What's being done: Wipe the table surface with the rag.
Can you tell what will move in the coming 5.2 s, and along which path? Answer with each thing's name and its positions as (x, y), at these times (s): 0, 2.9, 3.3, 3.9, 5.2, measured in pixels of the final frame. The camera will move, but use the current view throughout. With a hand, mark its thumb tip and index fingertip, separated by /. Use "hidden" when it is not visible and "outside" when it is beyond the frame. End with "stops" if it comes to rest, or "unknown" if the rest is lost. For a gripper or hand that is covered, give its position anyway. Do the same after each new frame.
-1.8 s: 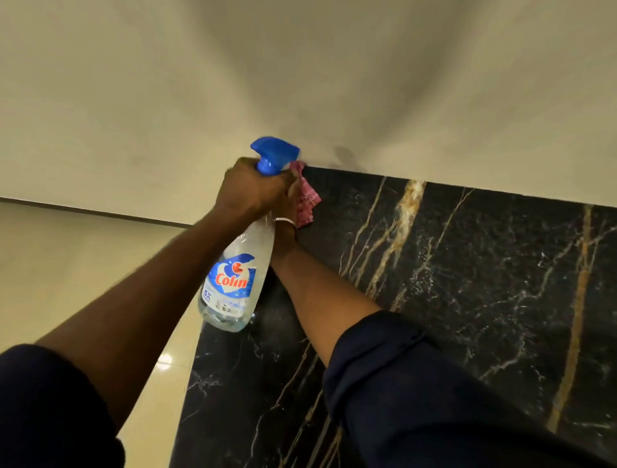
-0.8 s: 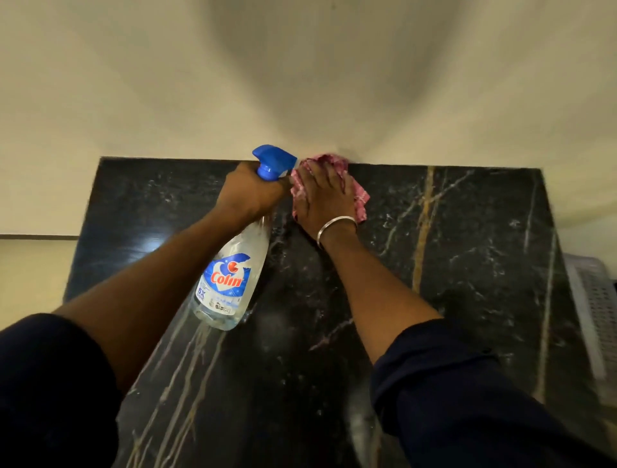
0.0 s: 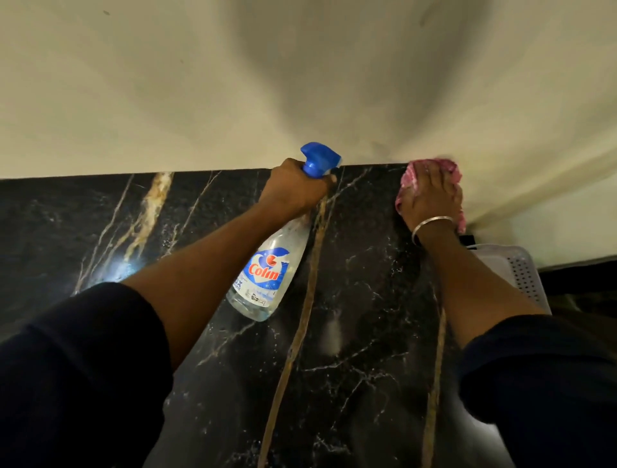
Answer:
clear spray bottle with blue trigger: (283, 239) outside outside outside outside
pink checkered rag: (430, 191) hidden hidden (6, 246) hidden
left hand: (333, 174)/(320, 178) outside outside outside outside

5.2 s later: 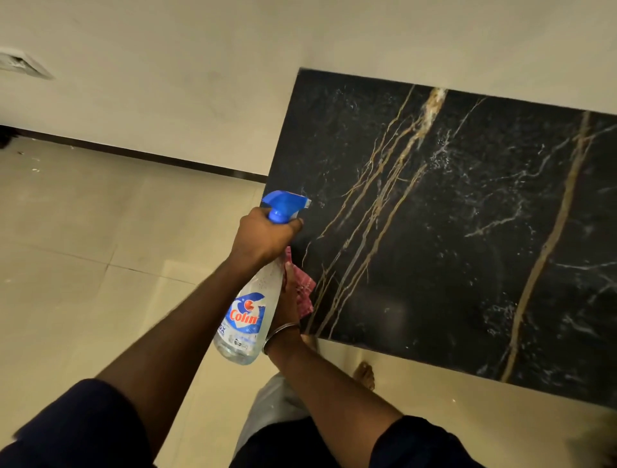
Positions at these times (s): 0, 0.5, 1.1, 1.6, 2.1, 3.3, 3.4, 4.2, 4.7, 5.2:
clear spray bottle with blue trigger: (258, 284) (337, 306) (497, 340) (465, 316) (371, 271) (338, 187) (341, 188) (343, 187) (366, 195) (385, 194)
pink checkered rag: hidden (380, 302) outside outside (417, 301) (487, 194) (524, 221) (416, 213) (454, 235) (445, 243)
left hand: (297, 219)/(286, 220) (385, 247)/(372, 243) (573, 295)/(549, 277) (539, 272)/(516, 259) (428, 217)/(412, 208) (396, 134)/(383, 128) (397, 137)/(384, 133) (397, 127)/(384, 130) (415, 144)/(401, 150) (437, 142)/(421, 149)

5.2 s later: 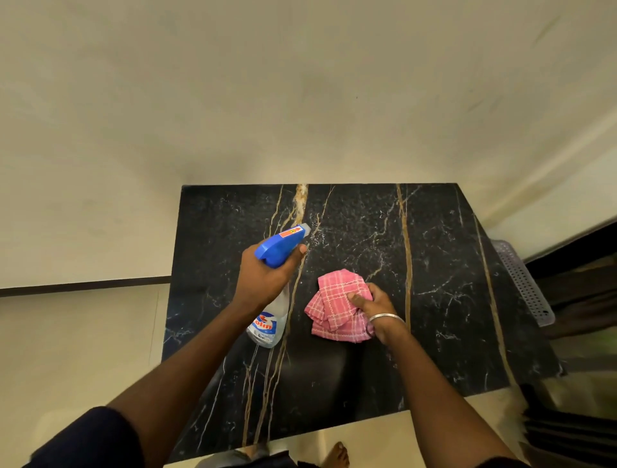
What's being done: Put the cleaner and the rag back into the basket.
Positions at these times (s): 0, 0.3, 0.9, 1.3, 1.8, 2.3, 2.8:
clear spray bottle with blue trigger: (275, 294) (311, 274) (527, 238) (605, 231) (562, 253) (536, 270) (527, 274)
pink checkered rag: (339, 306) (366, 281) (497, 251) (562, 256) (524, 285) (511, 296) (523, 294)
left hand: (300, 248)/(291, 254) (341, 227)/(329, 235) (551, 203)/(545, 204) outside/(610, 214) (576, 245)/(560, 251) (546, 270)/(539, 265) (544, 285)/(523, 272)
right hand: (350, 296)/(352, 291) (379, 274)/(380, 268) (512, 242)/(507, 239) (572, 251)/(571, 246) (527, 282)/(525, 279) (517, 295)/(525, 289) (533, 295)/(537, 285)

